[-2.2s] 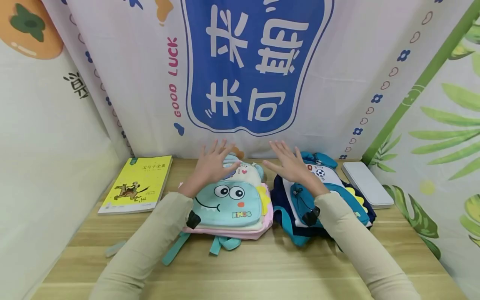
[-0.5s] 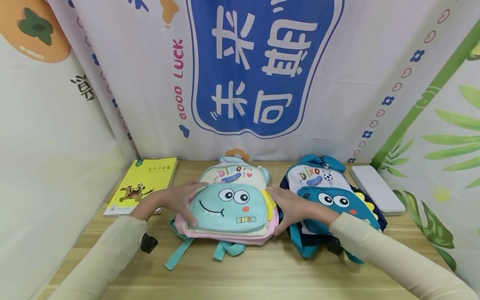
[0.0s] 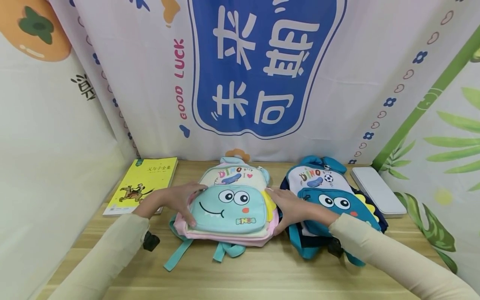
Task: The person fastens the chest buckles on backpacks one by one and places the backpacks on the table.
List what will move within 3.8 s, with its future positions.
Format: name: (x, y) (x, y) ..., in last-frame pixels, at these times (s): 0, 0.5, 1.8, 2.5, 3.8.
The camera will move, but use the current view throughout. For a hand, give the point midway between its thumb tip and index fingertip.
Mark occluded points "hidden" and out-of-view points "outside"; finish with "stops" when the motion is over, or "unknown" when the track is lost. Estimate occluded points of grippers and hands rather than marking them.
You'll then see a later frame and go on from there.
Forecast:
pink and mint dinosaur backpack: (229, 204) (230, 204) (235, 198) (242, 196) (230, 190)
left hand: (197, 203) (198, 203) (205, 206) (216, 207) (205, 206)
right hand: (261, 209) (259, 209) (257, 173) (255, 160) (227, 146)

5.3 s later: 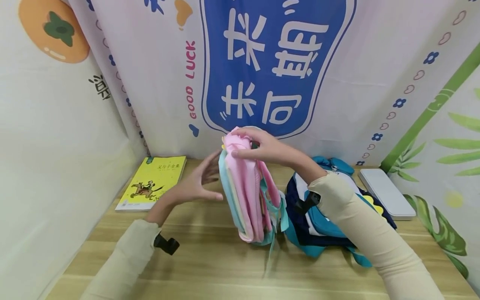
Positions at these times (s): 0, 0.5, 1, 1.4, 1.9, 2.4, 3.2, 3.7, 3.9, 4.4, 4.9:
pink and mint dinosaur backpack: (248, 189) (249, 188) (244, 187) (243, 187) (240, 187) (230, 187) (221, 191) (221, 195) (222, 196) stops
left hand: (217, 173) (231, 149) (226, 151) (226, 153) (220, 152) (207, 154) (190, 165) (186, 179) (186, 184) (183, 193) (182, 199)
right hand: (226, 144) (230, 141) (236, 149) (242, 163) (250, 179) (250, 198) (239, 212) (240, 215) (242, 215) (245, 214) (246, 213)

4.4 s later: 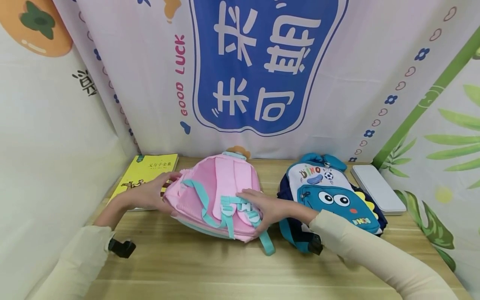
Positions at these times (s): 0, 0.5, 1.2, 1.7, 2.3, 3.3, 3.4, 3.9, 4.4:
left hand: (174, 192) (173, 199) (177, 204) (176, 204) (200, 190) (232, 201) (231, 202) (233, 203) (238, 200)
right hand: (237, 213) (239, 211) (242, 206) stops

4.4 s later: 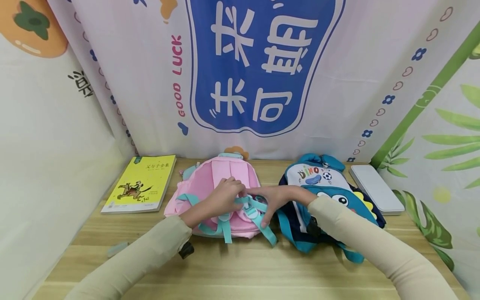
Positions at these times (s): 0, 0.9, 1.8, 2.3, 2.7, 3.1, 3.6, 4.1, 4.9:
left hand: (236, 201) (239, 201) (232, 202) (232, 200) (231, 199) (227, 197) (220, 193) (213, 193) (213, 189)
right hand: (243, 206) (243, 206) (244, 208) (244, 208) (244, 208) (243, 210) (236, 210) (228, 209) (228, 205)

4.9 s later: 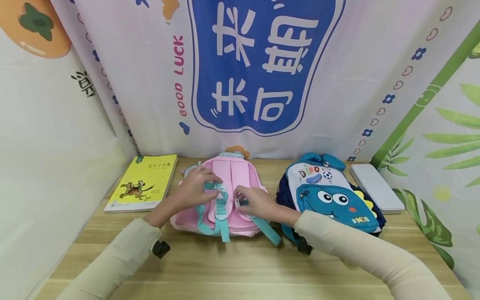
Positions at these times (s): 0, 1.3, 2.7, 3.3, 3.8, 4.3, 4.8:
right hand: (229, 204) (223, 206) (231, 195) (235, 191) (231, 202) (226, 206) (227, 204)

